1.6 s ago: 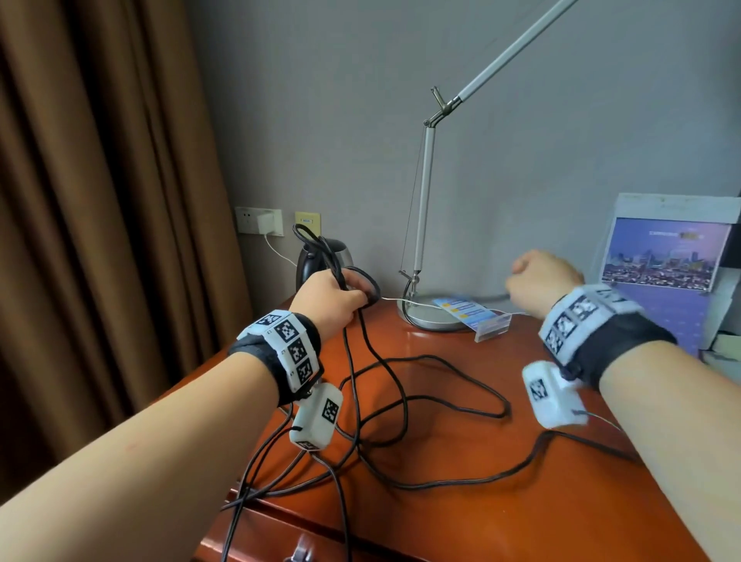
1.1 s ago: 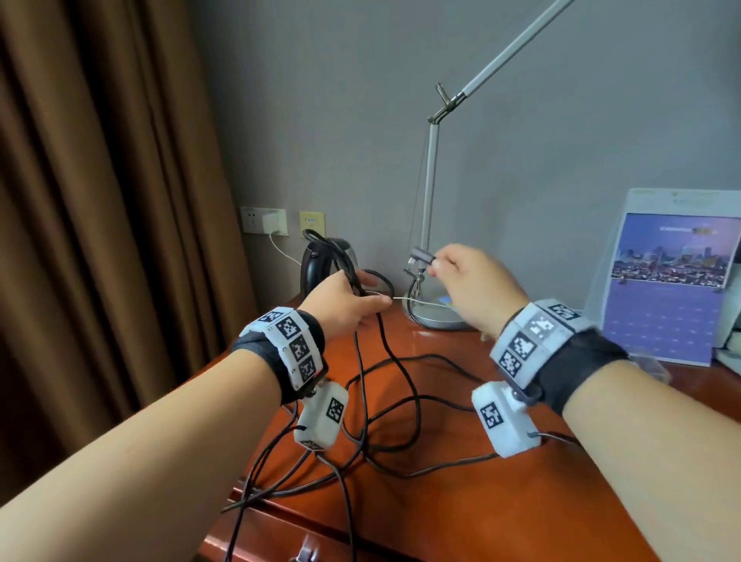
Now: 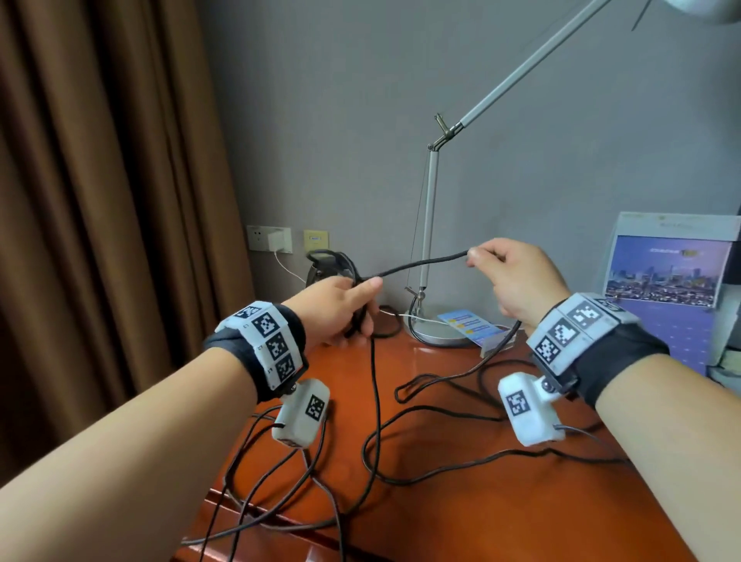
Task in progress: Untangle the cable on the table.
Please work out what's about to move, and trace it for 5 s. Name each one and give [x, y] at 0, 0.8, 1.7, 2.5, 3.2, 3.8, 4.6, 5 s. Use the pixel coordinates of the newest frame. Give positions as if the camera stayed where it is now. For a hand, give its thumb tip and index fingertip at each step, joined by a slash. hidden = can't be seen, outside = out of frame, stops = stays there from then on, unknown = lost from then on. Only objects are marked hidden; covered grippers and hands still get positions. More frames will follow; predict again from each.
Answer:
long black cable: [375, 359] [393, 357] [379, 344] [391, 346] [395, 348] [382, 378] [402, 368] [425, 361]
left hand: [380, 277]/[374, 312] [386, 305]/[384, 343] [385, 292]/[378, 315] [388, 297]/[419, 301] [316, 259]/[321, 244] [341, 264]/[344, 233] [406, 316]/[401, 295] [375, 256]/[369, 265]
right hand: [474, 249]/[470, 265] [438, 295]/[442, 318] [390, 330]/[408, 339] [398, 276]/[396, 304] [444, 306]/[452, 321] [388, 352]/[406, 350] [399, 295]/[408, 298] [429, 275]/[427, 301]

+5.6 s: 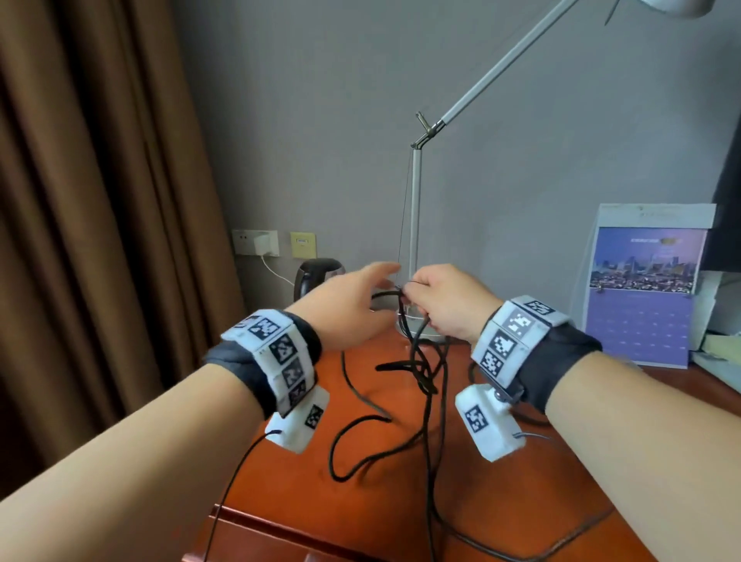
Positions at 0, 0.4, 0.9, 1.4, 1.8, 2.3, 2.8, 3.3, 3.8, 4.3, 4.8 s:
long black cable: [421, 373] [420, 370] [420, 388] [414, 396] [415, 412] [419, 401] [421, 393] [438, 375] [438, 379] [444, 381] [458, 385]
left hand: [395, 311]/[400, 267] [353, 254]/[350, 269] [311, 284]/[327, 273] [397, 326]/[384, 302] [371, 297]/[356, 306] [315, 276]/[310, 285] [289, 278]/[289, 282] [270, 356]/[274, 347] [348, 278]/[338, 299] [394, 324]/[392, 299] [242, 267]/[235, 276]
right hand: [405, 285]/[413, 309] [405, 273]/[405, 298] [406, 311]/[410, 323] [384, 314]/[387, 329] [409, 338]/[398, 338] [439, 345]/[431, 346] [432, 326]/[427, 319] [421, 299]/[418, 303] [415, 305]/[414, 325] [410, 313]/[411, 329] [438, 314]/[442, 338]

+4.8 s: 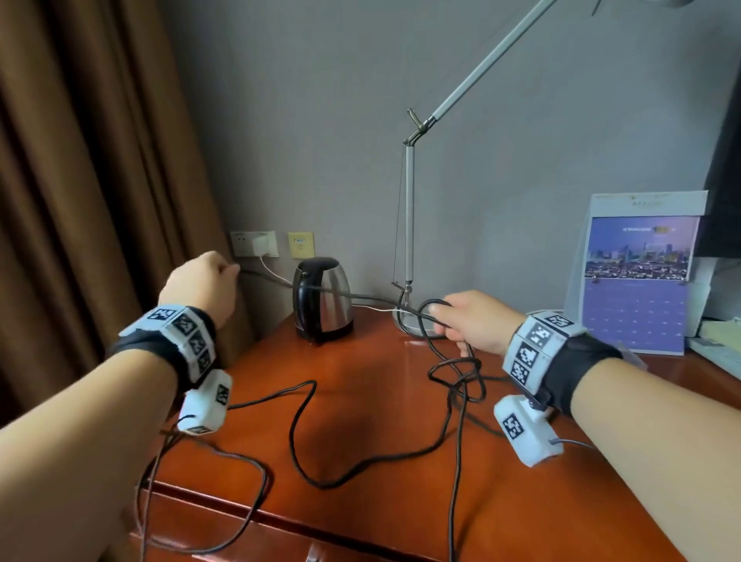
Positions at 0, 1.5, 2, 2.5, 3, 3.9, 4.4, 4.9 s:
long black cable: [454, 377] [438, 371] [428, 378] [424, 368] [436, 368] [441, 373] [436, 385] [447, 381]
left hand: [239, 268]/[232, 277] [317, 261]/[316, 266] [337, 311]/[329, 267] [379, 338]/[373, 329] [403, 376]/[410, 372] [413, 337]/[414, 351] [425, 341]/[427, 348] [422, 342]/[423, 327]
right hand: [432, 308]/[437, 331] [415, 295]/[415, 320] [398, 309]/[391, 332] [418, 281]/[400, 294] [431, 270]/[434, 251] [442, 325]/[434, 329] [428, 365]/[428, 361] [436, 360]/[440, 365]

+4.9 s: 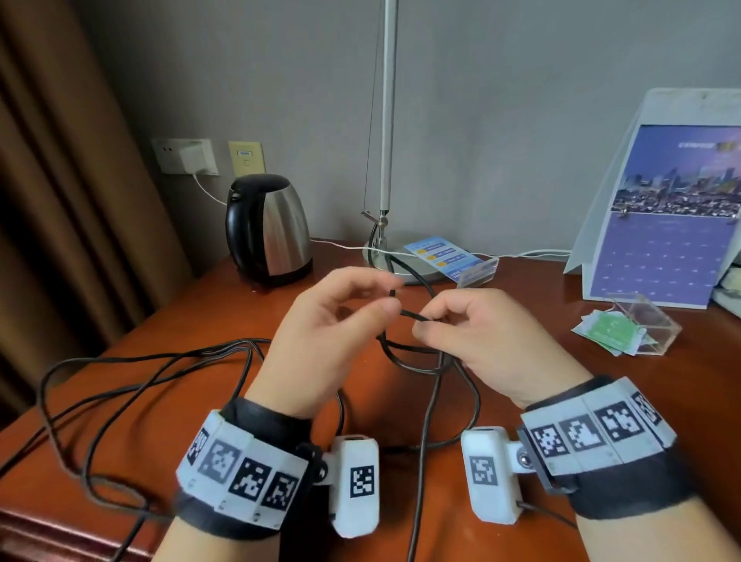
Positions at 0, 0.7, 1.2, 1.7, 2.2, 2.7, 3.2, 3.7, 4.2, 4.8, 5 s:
long black cable: [431, 362] [382, 336] [331, 305] [324, 295] [344, 301] [325, 330] [356, 340] [342, 338] [319, 328] [317, 319] [323, 324]
left hand: [395, 305]/[398, 282] [287, 234]/[290, 190] [243, 86]/[246, 104] [225, 189]/[259, 63] [200, 185]/[213, 161] [298, 204]/[319, 201] [199, 208]/[207, 122] [181, 79]/[198, 106] [193, 197]/[227, 125] [215, 106]/[225, 122] [225, 101]/[232, 116]
right hand: [415, 328]/[420, 336] [381, 296]/[377, 290] [330, 207]/[345, 209] [354, 191]/[356, 210] [395, 179]/[420, 213] [311, 212]/[316, 234] [354, 250]/[388, 273] [344, 249]/[380, 271] [303, 250]/[320, 262] [310, 271]/[307, 269] [302, 228]/[304, 215]

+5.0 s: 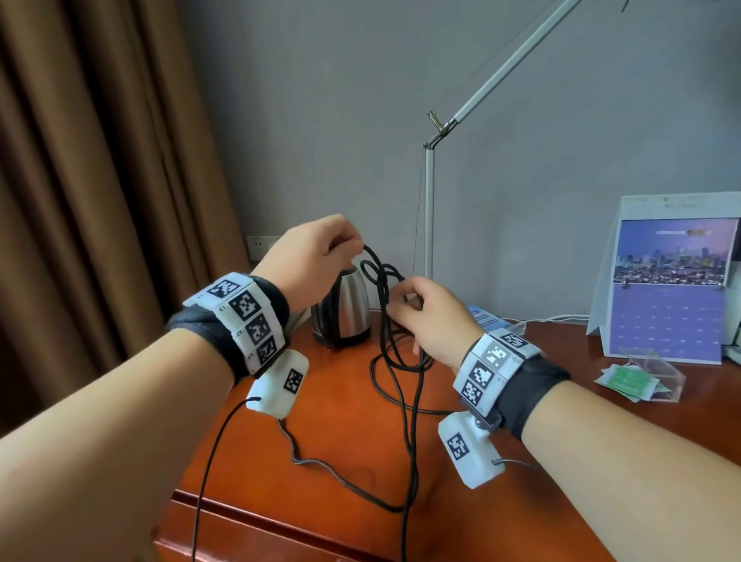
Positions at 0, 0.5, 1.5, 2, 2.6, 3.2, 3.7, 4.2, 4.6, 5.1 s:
long black cable: [405, 362] [407, 372] [430, 386] [427, 369] [399, 389] [396, 383] [421, 400] [401, 390] [391, 416] [417, 444]
left hand: [357, 239]/[360, 246] [372, 258]/[373, 269] [281, 288]/[302, 289] [348, 358]/[328, 371] [200, 213]/[208, 206] [341, 341]/[351, 322] [380, 360]/[378, 376] [324, 242]/[294, 263] [347, 297]/[358, 310] [217, 241]/[227, 244]
right hand: [391, 302]/[390, 295] [386, 302]/[384, 310] [416, 324]/[430, 347] [405, 296]/[418, 321] [378, 344]/[392, 350] [372, 313]/[388, 316] [425, 288]/[424, 311] [408, 305]/[392, 332] [384, 303]/[376, 320] [449, 282]/[448, 305]

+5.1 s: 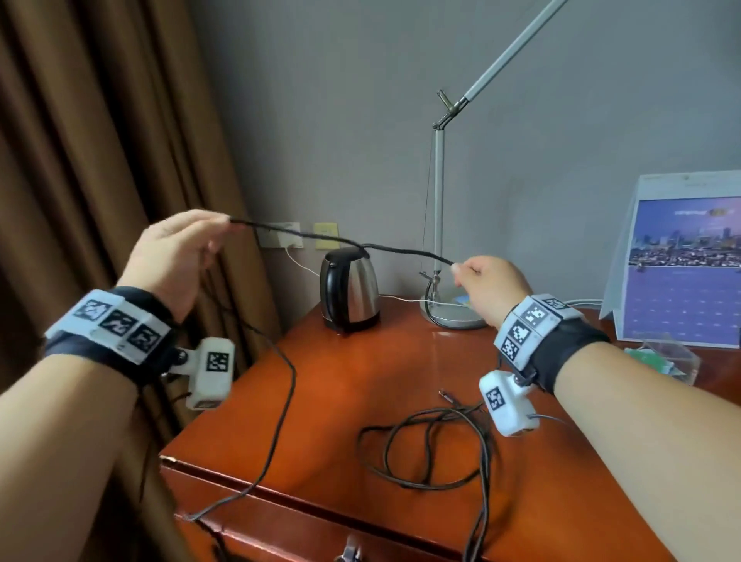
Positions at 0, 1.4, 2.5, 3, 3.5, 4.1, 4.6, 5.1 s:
long black cable: [426, 423] [420, 435] [409, 416] [388, 395] [369, 384] [372, 379] [403, 389] [412, 397]
left hand: [226, 224]/[236, 227] [319, 293]/[312, 291] [382, 430]/[375, 426] [389, 314]/[398, 317] [386, 308]/[386, 304] [286, 319]/[300, 309] [356, 290]/[357, 303] [298, 272]/[303, 275]
right hand: [459, 264]/[458, 287] [458, 248]/[457, 264] [454, 252]/[433, 241] [417, 256]/[418, 268] [410, 304]/[409, 312] [469, 280]/[464, 285] [406, 304]/[401, 323] [400, 354]/[419, 345]

